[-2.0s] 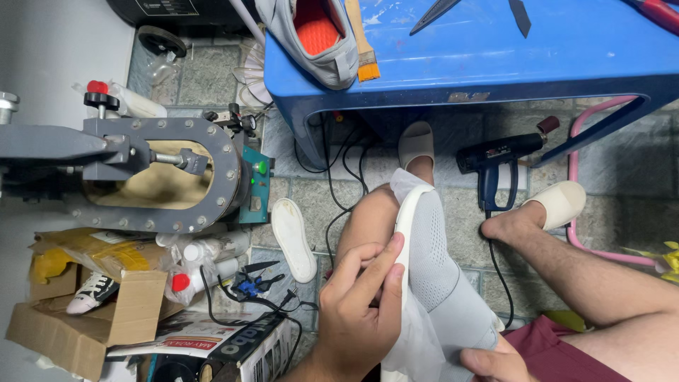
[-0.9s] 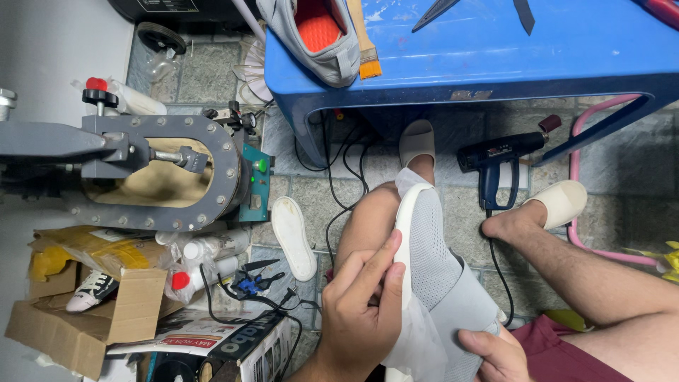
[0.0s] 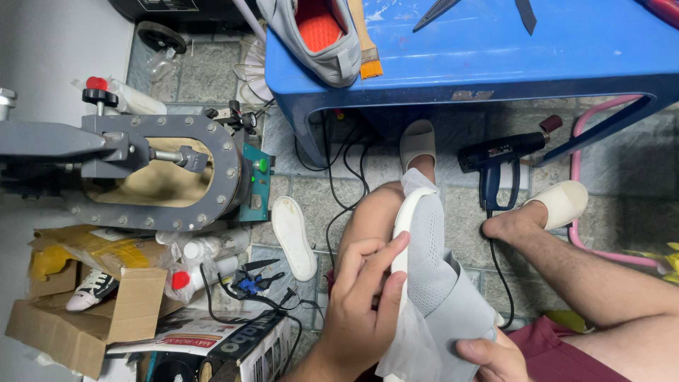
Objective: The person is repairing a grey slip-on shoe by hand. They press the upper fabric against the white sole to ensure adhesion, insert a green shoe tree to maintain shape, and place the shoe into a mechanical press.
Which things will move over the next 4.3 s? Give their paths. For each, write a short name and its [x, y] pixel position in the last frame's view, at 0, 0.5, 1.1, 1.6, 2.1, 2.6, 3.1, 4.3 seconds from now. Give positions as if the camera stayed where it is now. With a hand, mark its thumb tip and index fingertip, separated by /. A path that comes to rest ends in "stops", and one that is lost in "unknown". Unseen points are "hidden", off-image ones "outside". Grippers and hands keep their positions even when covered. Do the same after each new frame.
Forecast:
grey slip-on shoe with white sole and thin white sheet: [437, 292] [417, 296] [418, 293] [424, 292] [395, 309] [400, 313] [394, 312] [413, 310]
left hand: [401, 272]/[403, 233] [373, 276]/[392, 185] [372, 262]/[380, 198] [385, 289]/[377, 224] [354, 225]/[385, 223] [363, 242]/[384, 243] [353, 243]/[371, 227] [401, 253]/[395, 223]
right hand: [465, 343]/[439, 289] [446, 349]/[416, 299] [454, 347]/[422, 297] [463, 350]/[428, 299] [468, 279]/[471, 240] [482, 214]/[506, 181] [483, 214]/[504, 182] [519, 269]/[536, 227]

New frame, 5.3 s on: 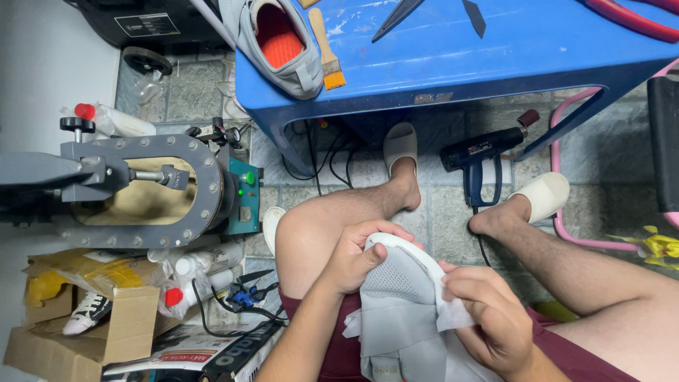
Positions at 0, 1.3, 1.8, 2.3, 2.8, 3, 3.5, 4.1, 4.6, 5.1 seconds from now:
grey slip-on shoe with white sole and thin white sheet: [405, 316] [407, 291] [408, 292] [407, 292] [408, 292] [408, 292] [413, 306] [408, 315] [407, 315] [402, 312]
left hand: [383, 248]/[408, 239] [437, 316]/[409, 267] [434, 321]/[404, 258] [437, 325]/[406, 255] [445, 321]/[412, 254] [445, 320]/[412, 253] [408, 262]/[404, 234] [417, 274]/[420, 244] [415, 267]/[414, 241] [406, 260]/[404, 240]
right hand: [444, 310]/[468, 308] [429, 269]/[420, 242] [426, 265]/[421, 235] [427, 272]/[420, 233] [434, 272]/[424, 237] [434, 272]/[423, 237] [435, 281]/[420, 244] [433, 280]/[430, 252] [428, 282]/[419, 251] [425, 282]/[429, 259]

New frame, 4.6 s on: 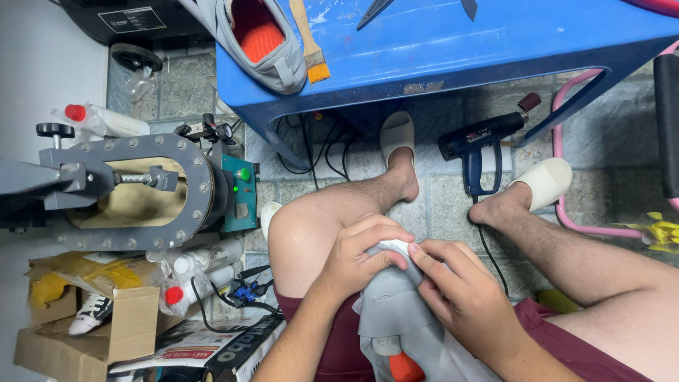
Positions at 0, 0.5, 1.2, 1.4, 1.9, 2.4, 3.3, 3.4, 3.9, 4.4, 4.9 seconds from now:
grey slip-on shoe with white sole and thin white sheet: [401, 313] [396, 310] [392, 310] [391, 310] [389, 311] [387, 311] [386, 313] [386, 313] [386, 300] stops
left hand: [410, 263]/[408, 237] [400, 257]/[398, 236] [393, 275]/[394, 243] [391, 273]/[391, 243] [398, 271]/[395, 247] [395, 270]/[392, 244] [398, 283]/[395, 254] [403, 285]/[396, 253] [407, 284]/[382, 264] [403, 280]/[387, 265] [404, 284]/[374, 249]
right hand: [422, 279]/[412, 247] [420, 278]/[424, 254] [427, 294]/[437, 288] [431, 302]/[438, 296] [409, 280]/[406, 248] [410, 285]/[397, 257] [412, 302]/[418, 285] [413, 302]/[416, 277] [419, 299]/[419, 283] [407, 286]/[411, 260] [409, 276]/[396, 242]

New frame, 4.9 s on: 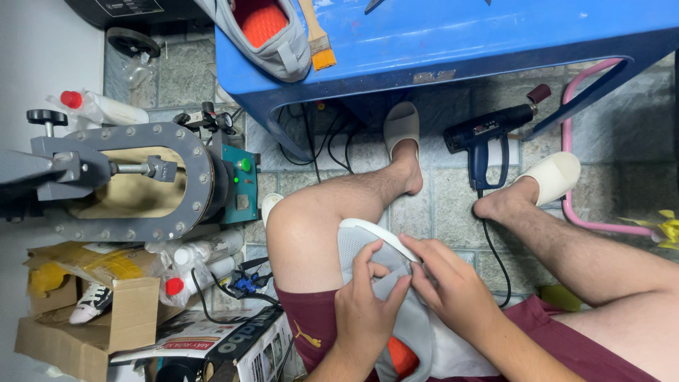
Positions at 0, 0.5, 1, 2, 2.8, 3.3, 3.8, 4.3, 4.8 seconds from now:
left hand: [407, 279]/[377, 244] [406, 278]/[383, 234] [408, 279]/[372, 234] [407, 276]/[398, 264] [380, 253]/[382, 242] [392, 237]/[396, 232] [400, 275]/[378, 263] [409, 291]/[398, 279] [402, 283]/[396, 279]
right hand: [413, 271]/[401, 236] [411, 276]/[395, 238] [413, 279]/[395, 238] [420, 286]/[410, 251] [418, 284]/[399, 243] [419, 276]/[402, 247] [413, 285]/[414, 254] [416, 299]/[414, 262] [413, 298]/[412, 263]

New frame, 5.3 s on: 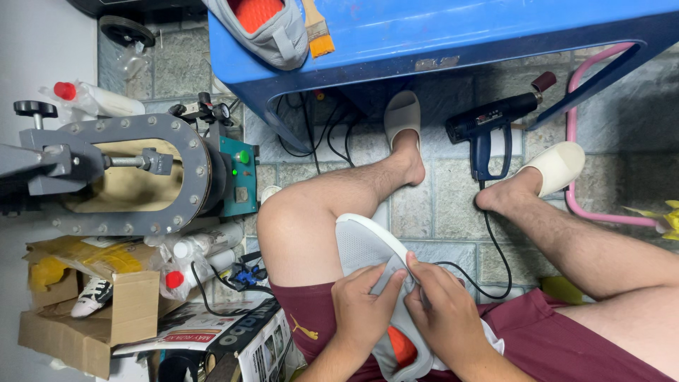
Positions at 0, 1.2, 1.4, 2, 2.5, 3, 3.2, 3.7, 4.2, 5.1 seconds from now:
grey slip-on shoe with white sole and thin white sheet: [388, 292] [387, 292] [386, 289] [383, 288] [384, 296] [389, 297] [392, 294] [400, 288] [404, 290] [430, 285]
left hand: [402, 272]/[396, 268] [402, 273]/[394, 266] [407, 285]/[394, 267] [403, 281]/[393, 269] [386, 237]/[385, 234] [384, 228]/[387, 226] [376, 221]/[382, 223] [381, 207]/[399, 214] [400, 213]/[405, 211] [398, 190]/[430, 195]
right hand: [412, 293]/[410, 257] [412, 294]/[399, 255] [410, 289]/[417, 258] [411, 297]/[408, 263] [411, 253]/[401, 241] [392, 244]/[392, 246] [394, 240]/[390, 244] [406, 225]/[400, 240] [407, 220]/[394, 226] [432, 199]/[413, 220]

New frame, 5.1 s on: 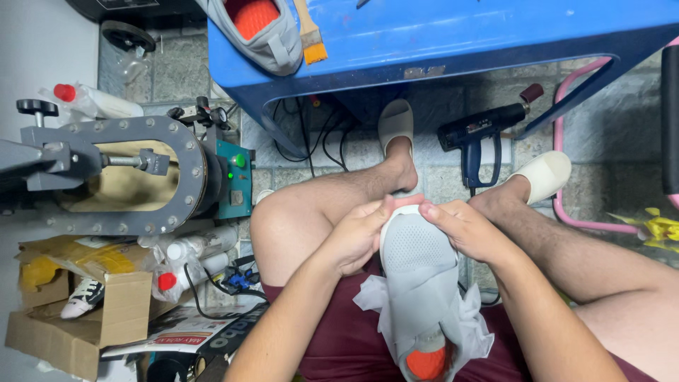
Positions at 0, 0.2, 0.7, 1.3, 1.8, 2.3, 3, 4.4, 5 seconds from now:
grey slip-on shoe with white sole and thin white sheet: [421, 289] [425, 287] [400, 279] [380, 260] [397, 249] [359, 258] [355, 254] [346, 259] [350, 257]
left hand: [390, 195]/[421, 201] [393, 204]/[419, 197] [374, 247]/[378, 228] [342, 218]/[373, 215] [381, 262]/[366, 218] [325, 266]/[327, 245] [350, 293]/[329, 280] [316, 251]/[303, 229] [321, 256]/[309, 236]
right hand: [424, 204]/[406, 225] [436, 205]/[411, 218] [438, 265]/[420, 247] [430, 284]/[429, 276] [424, 232]/[407, 196] [381, 297]/[373, 294] [369, 276]/[359, 260] [354, 287]/[346, 271] [358, 297]/[350, 269]

